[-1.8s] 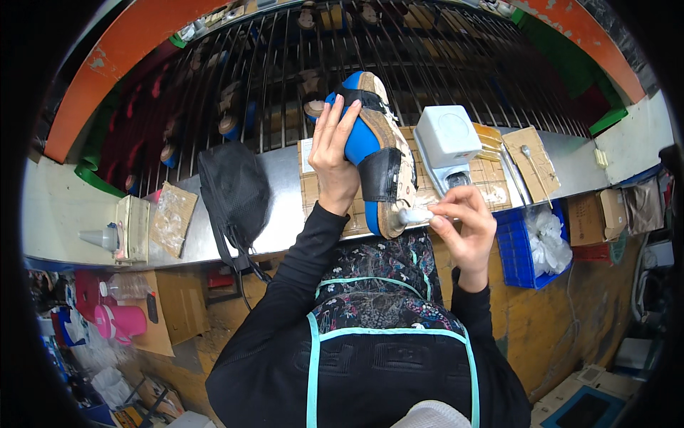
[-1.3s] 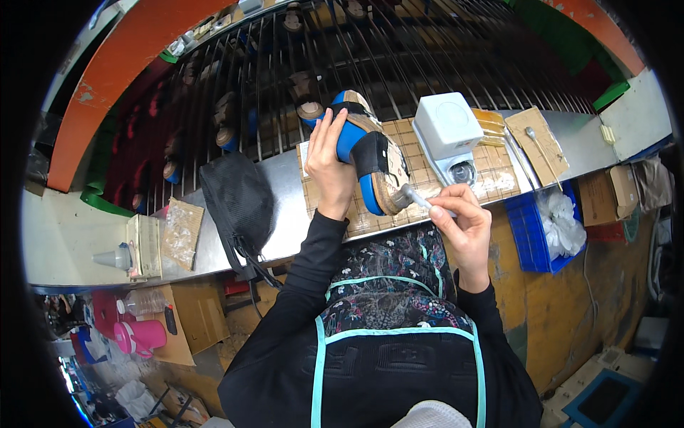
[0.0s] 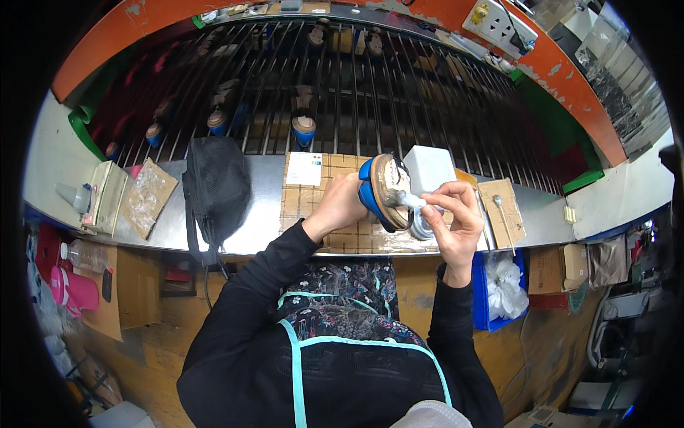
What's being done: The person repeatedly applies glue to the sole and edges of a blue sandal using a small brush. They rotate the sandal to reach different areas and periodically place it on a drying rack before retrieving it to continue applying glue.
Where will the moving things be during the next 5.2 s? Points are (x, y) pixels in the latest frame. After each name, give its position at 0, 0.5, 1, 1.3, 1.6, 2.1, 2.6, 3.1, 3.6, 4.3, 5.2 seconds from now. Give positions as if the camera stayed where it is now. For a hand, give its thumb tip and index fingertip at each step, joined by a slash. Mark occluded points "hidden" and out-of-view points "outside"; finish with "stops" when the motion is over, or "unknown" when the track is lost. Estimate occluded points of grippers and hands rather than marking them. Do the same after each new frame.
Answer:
black-strapped sandal on blue last: (383, 190) (397, 224) (394, 255) (367, 235) (331, 219) (346, 226) (373, 224) (360, 225) (358, 221) (365, 220) (353, 217)
small white glue brush: (417, 201) (429, 212) (425, 233) (431, 245) (442, 232) (435, 242) (407, 224) (398, 191) (396, 206) (402, 212) (383, 207)
left hand: (376, 206)/(382, 185) (384, 276)/(400, 246) (377, 300)/(398, 279) (356, 270)/(377, 238) (286, 182)/(353, 199) (329, 192)/(351, 203) (363, 204)/(375, 212) (351, 213)/(361, 216) (350, 191)/(368, 204) (354, 183)/(378, 198) (343, 196)/(356, 202)
right hand: (420, 207)/(424, 195) (433, 218)/(437, 205) (430, 235)/(430, 224) (436, 247)/(438, 241) (448, 240)/(450, 238) (439, 241)/(434, 246) (413, 232)/(418, 222) (407, 206)/(412, 195) (412, 211)/(414, 200) (416, 210)/(418, 199) (393, 221)/(400, 211)

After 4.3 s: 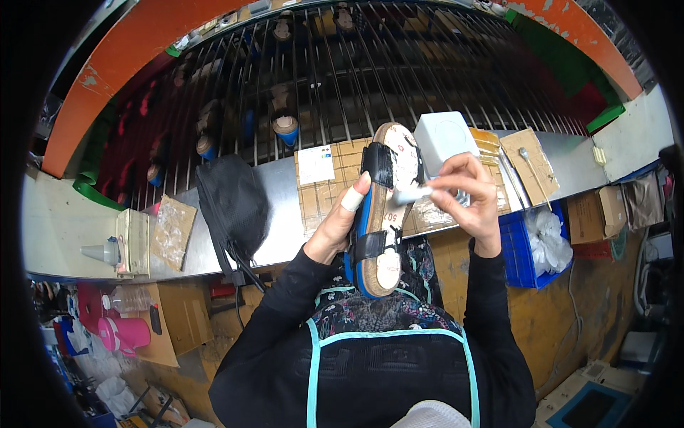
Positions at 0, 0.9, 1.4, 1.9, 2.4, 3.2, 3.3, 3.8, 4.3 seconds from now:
black-strapped sandal on blue last: (383, 209) (370, 208) (365, 197) (372, 192) (370, 194) (374, 202) (373, 197) (360, 196) (351, 195)
small white glue brush: (420, 193) (399, 191) (402, 212) (411, 202) (409, 215) (414, 222) (410, 220) (405, 234) (400, 236)
left hand: (361, 174)/(393, 180) (353, 190)/(371, 190) (346, 173)/(366, 170) (361, 171)/(373, 173) (353, 169)/(372, 166) (355, 176)/(374, 169) (354, 174)/(375, 166) (330, 169)/(362, 161) (331, 170)/(351, 167)
right hand: (434, 187)/(434, 176) (412, 203)/(417, 192) (413, 219)/(415, 207) (424, 214)/(429, 201) (420, 224)/(423, 211) (425, 230)/(429, 216) (423, 228)/(425, 216) (416, 239)/(415, 229) (411, 244)/(414, 234)

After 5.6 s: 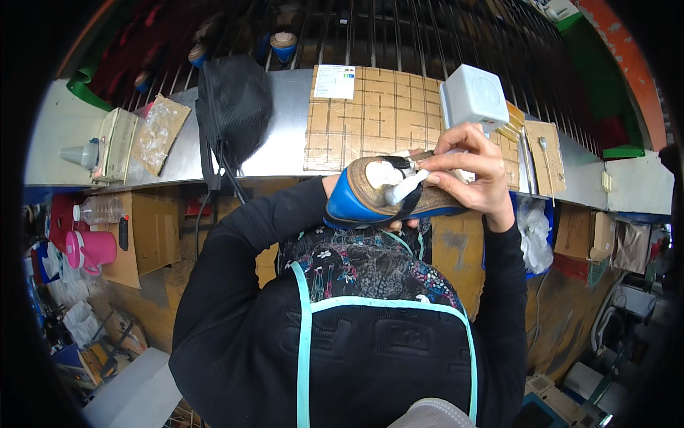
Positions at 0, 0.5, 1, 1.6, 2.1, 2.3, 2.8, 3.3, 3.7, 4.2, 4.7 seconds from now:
black-strapped sandal on blue last: (398, 193) (396, 232) (394, 157) (392, 114) (378, 123) (375, 162) (383, 199) (382, 159) (379, 116) (367, 40) (402, 66)
small white glue brush: (411, 183) (409, 203) (428, 166) (413, 164) (419, 169) (437, 146) (385, 160) (449, 119) (398, 135) (511, 109) (451, 114)
left hand: (393, 166)/(425, 187) (390, 204)/(415, 195) (373, 108)/(406, 121) (368, 90)/(390, 98) (361, 88)/(392, 99) (369, 131)/(421, 171) (420, 158)/(442, 233) (376, 115)/(427, 149) (339, 82)/(377, 91) (300, 69)/(338, 48) (393, 90)/(382, 65)
right hand: (427, 180)/(425, 162) (428, 198)/(423, 182) (445, 179)/(452, 169) (425, 178)/(433, 165) (435, 170)/(437, 156) (452, 150)/(451, 133) (408, 158)/(405, 143) (460, 130)/(465, 119) (419, 147)/(424, 134) (501, 127)/(510, 119) (459, 132)/(468, 118)

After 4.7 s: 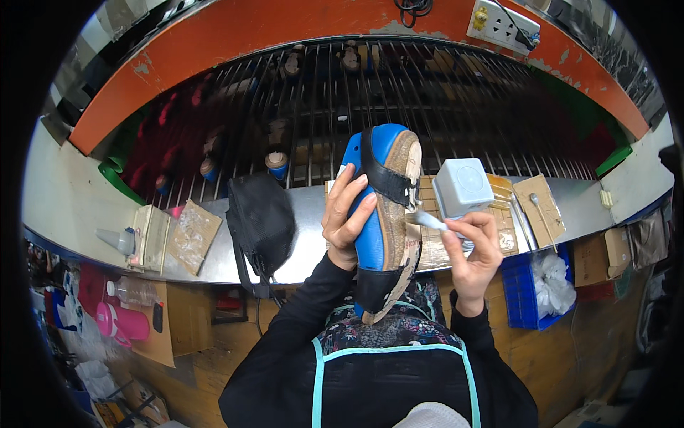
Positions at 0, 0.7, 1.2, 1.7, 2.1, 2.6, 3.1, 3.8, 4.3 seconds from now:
black-strapped sandal on blue last: (385, 219) (381, 215) (385, 214) (375, 211) (361, 146) (334, 143) (347, 157) stops
small white glue brush: (434, 223) (425, 204) (426, 207) (481, 258) (494, 260) (478, 241) (486, 252) stops
left hand: (389, 210)/(376, 199) (383, 208)/(383, 202) (387, 210)/(387, 203) (386, 201)/(370, 164) (348, 149)/(363, 147) (332, 145)/(342, 144) (319, 154)/(342, 154) (302, 324)/(305, 323) (164, 320)/(147, 316)
right hand: (444, 233)/(449, 220) (441, 219)/(447, 207) (443, 216)/(447, 204) (477, 255)/(469, 245) (495, 265)/(492, 260) (486, 252)/(488, 246) (496, 236)/(504, 221) (389, 245)/(384, 238) (378, 255)/(374, 249)

